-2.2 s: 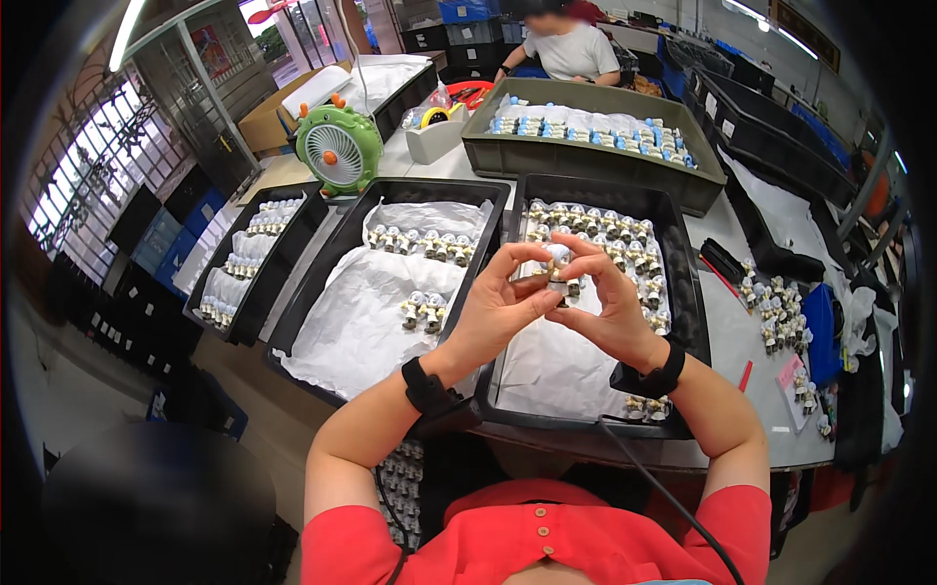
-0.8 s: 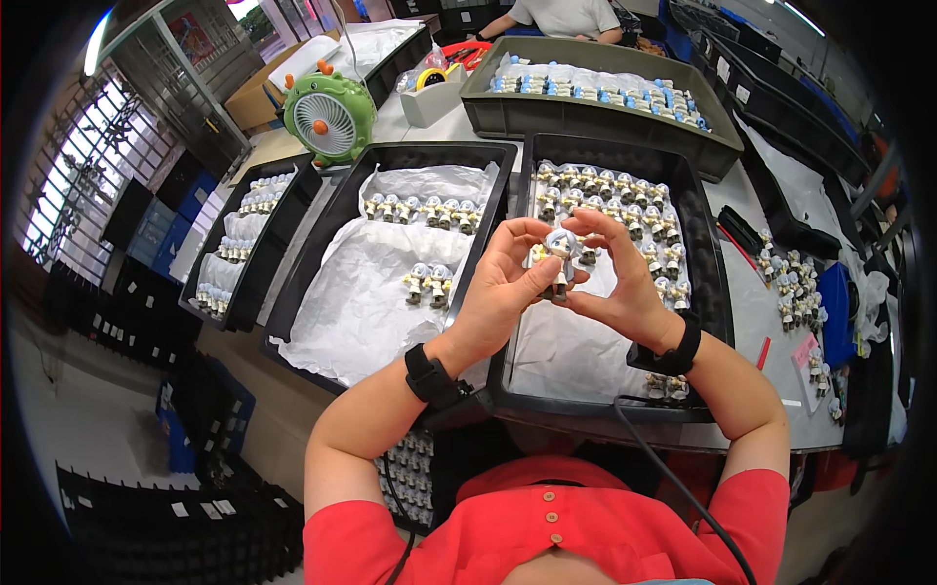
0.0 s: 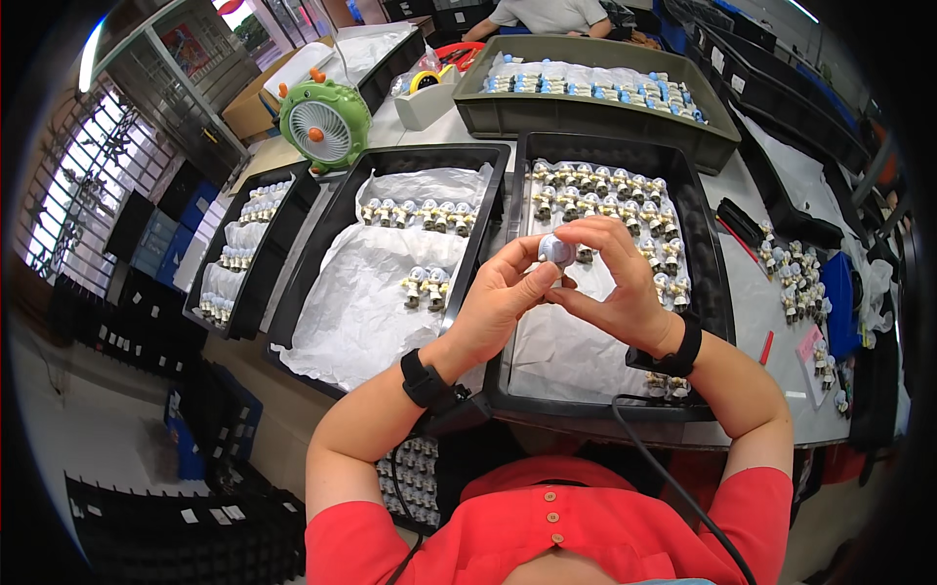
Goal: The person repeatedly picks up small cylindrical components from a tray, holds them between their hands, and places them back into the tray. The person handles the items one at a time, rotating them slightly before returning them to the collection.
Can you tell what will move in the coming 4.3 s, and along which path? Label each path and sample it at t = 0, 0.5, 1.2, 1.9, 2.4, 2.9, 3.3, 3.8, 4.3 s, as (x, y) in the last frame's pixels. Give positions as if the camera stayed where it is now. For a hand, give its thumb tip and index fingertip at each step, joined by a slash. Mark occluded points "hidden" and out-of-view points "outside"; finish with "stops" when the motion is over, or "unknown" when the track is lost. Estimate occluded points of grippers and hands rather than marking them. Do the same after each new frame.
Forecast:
small blue-haired figurine in white outfit: (556, 259) (556, 267) (544, 254) (545, 253) (550, 245) (468, 202) (381, 279) (393, 282) (392, 283)
left hand: (544, 258)/(560, 240) (533, 249)/(562, 243) (524, 239)/(546, 229) (525, 244)/(542, 223) (543, 263)/(537, 204) (472, 199)/(468, 169) (391, 280)/(377, 266) (401, 278)/(390, 271) (394, 252)/(378, 238)
right hand: (557, 291)/(563, 235) (549, 315)/(552, 227) (552, 298)/(568, 236) (561, 286)/(578, 258) (562, 279)/(582, 248) (566, 270)/(569, 247) (577, 242)/(576, 228) (585, 258)/(587, 217) (579, 264)/(582, 217)

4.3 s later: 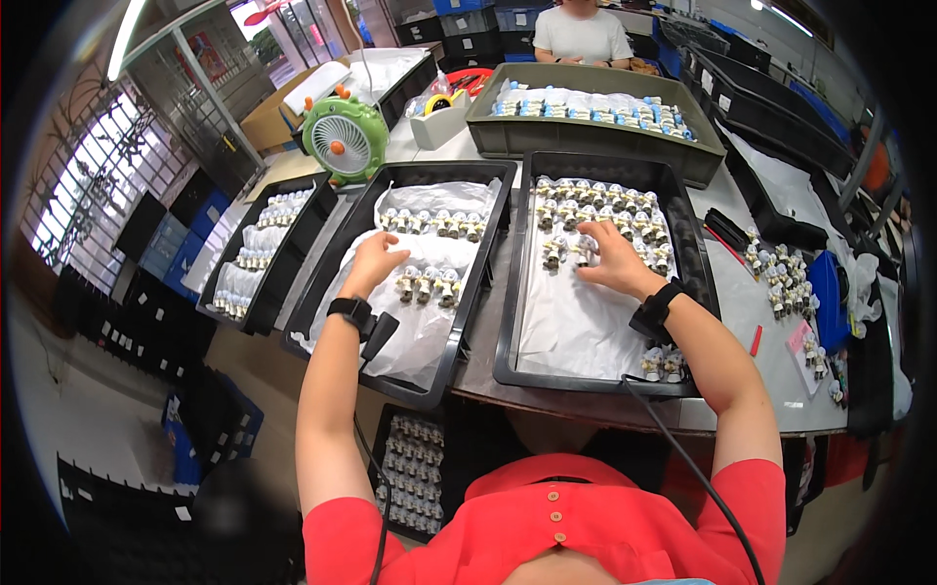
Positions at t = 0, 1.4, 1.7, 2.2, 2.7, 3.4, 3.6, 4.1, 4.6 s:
small blue-haired figurine in white outfit: (584, 252) (560, 235) (556, 238) (551, 236) (552, 239) (552, 248) stops
left hand: (410, 255)/(396, 244) (571, 284)/(558, 219) (570, 286)/(556, 225) (569, 276)/(538, 208) (566, 276)/(535, 208) (557, 260)/(541, 212) (553, 257)/(542, 211) (546, 251)/(546, 216) (550, 249)/(550, 213)
right hand: (579, 269)/(581, 226) (568, 284)/(575, 207) (568, 284)/(567, 212) (566, 279)/(564, 212) (565, 278)/(562, 211) (559, 290)/(562, 210) (559, 291)/(564, 210) (557, 292)/(567, 206) (555, 299)/(561, 212)

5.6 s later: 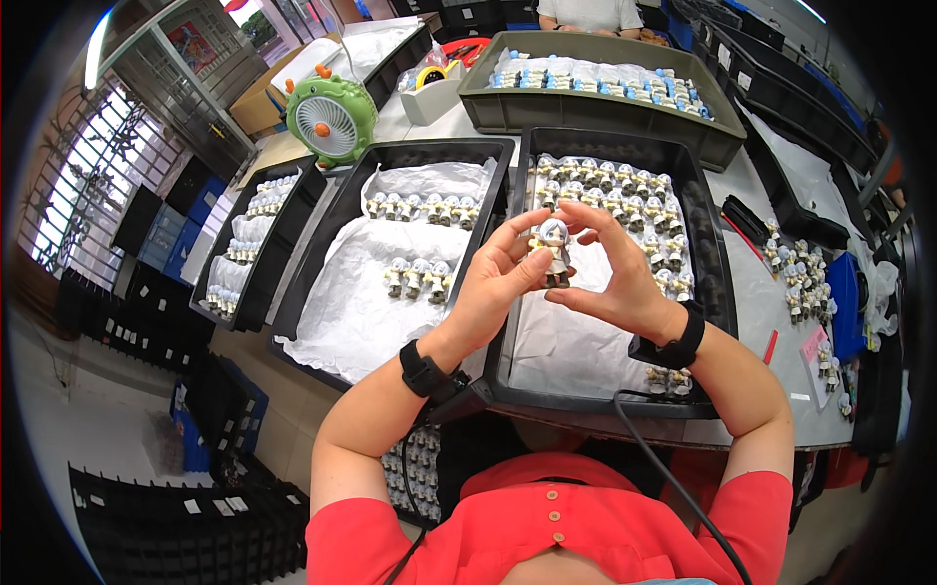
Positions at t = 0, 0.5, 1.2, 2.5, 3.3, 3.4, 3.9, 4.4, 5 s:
left hand: (546, 249)/(549, 213) (537, 245)/(540, 210) (539, 245)/(545, 214) (538, 247)/(535, 230) (537, 248)/(535, 229) (537, 247)/(537, 229) (537, 245)/(539, 229) (563, 265)/(548, 237) (561, 261)/(568, 229)
right hand: (554, 295)/(564, 203) (555, 293)/(565, 197) (557, 291)/(568, 196) (555, 290)/(568, 197) (556, 290)/(567, 197) (556, 290)/(570, 197) (556, 290)/(577, 193) (559, 280)/(546, 224) (551, 290)/(557, 220)

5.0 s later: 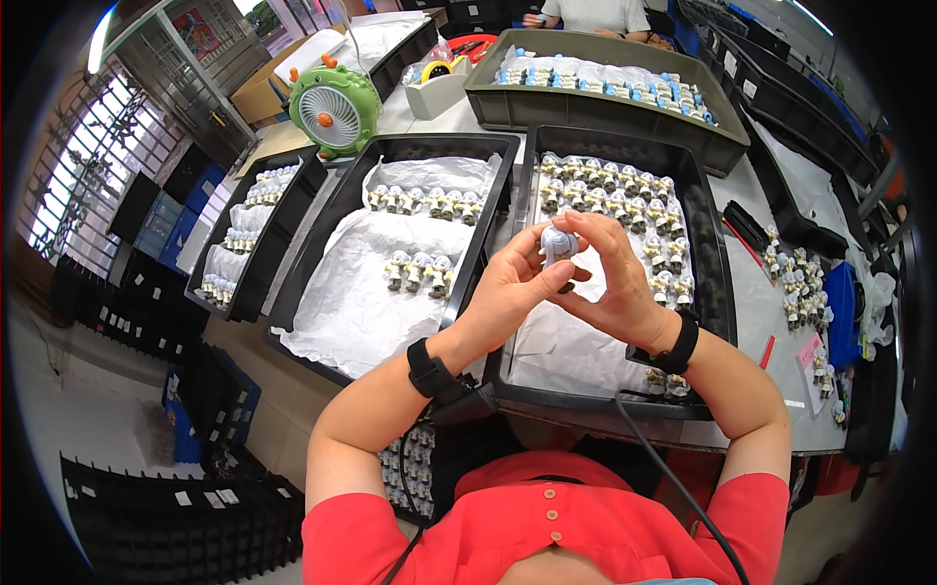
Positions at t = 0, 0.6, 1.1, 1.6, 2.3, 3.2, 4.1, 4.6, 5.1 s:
small blue-haired figurine in white outfit: (558, 254) (565, 254) (563, 253) (553, 245) (369, 250) (376, 264) stops
left hand: (567, 259)/(573, 227) (542, 232)/(576, 232) (541, 231)/(572, 227) (525, 219)/(557, 225) (385, 238)/(372, 229) (381, 256)/(371, 246) (386, 266)/(383, 259) (370, 251)/(366, 247) (460, 202)/(464, 187)
right hand: (555, 287)/(565, 218) (553, 300)/(580, 196) (554, 298)/(575, 200) (564, 279)/(569, 223) (582, 245)/(583, 211) (587, 236)/(584, 210) (589, 235)/(585, 212) (589, 236)/(585, 220) (591, 223)/(588, 209)

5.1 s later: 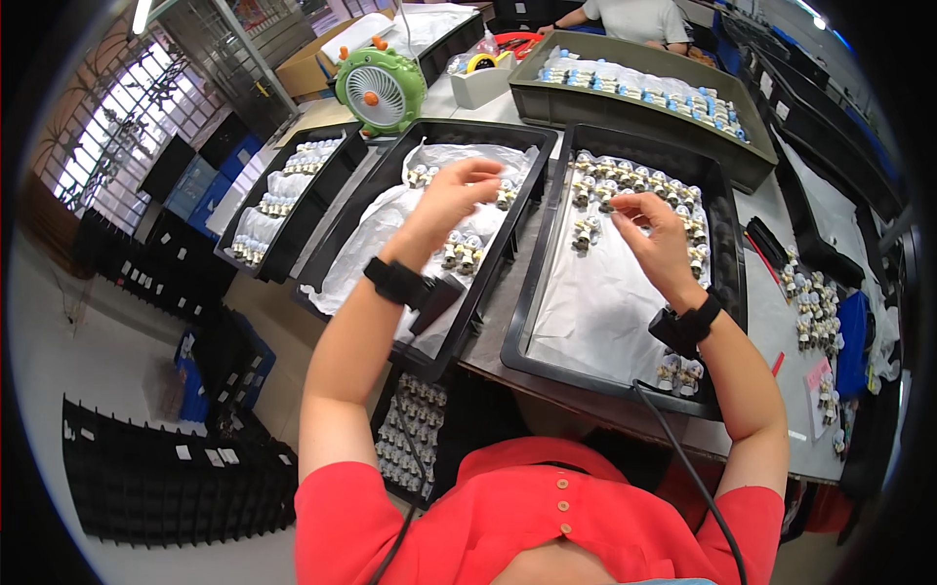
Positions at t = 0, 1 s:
small blue-haired figurine in white outfit: (584, 233) (593, 205)
left hand: (498, 185)/(502, 173) (571, 215)/(566, 181)
right hand: (619, 218)/(617, 205) (582, 240)/(606, 151)

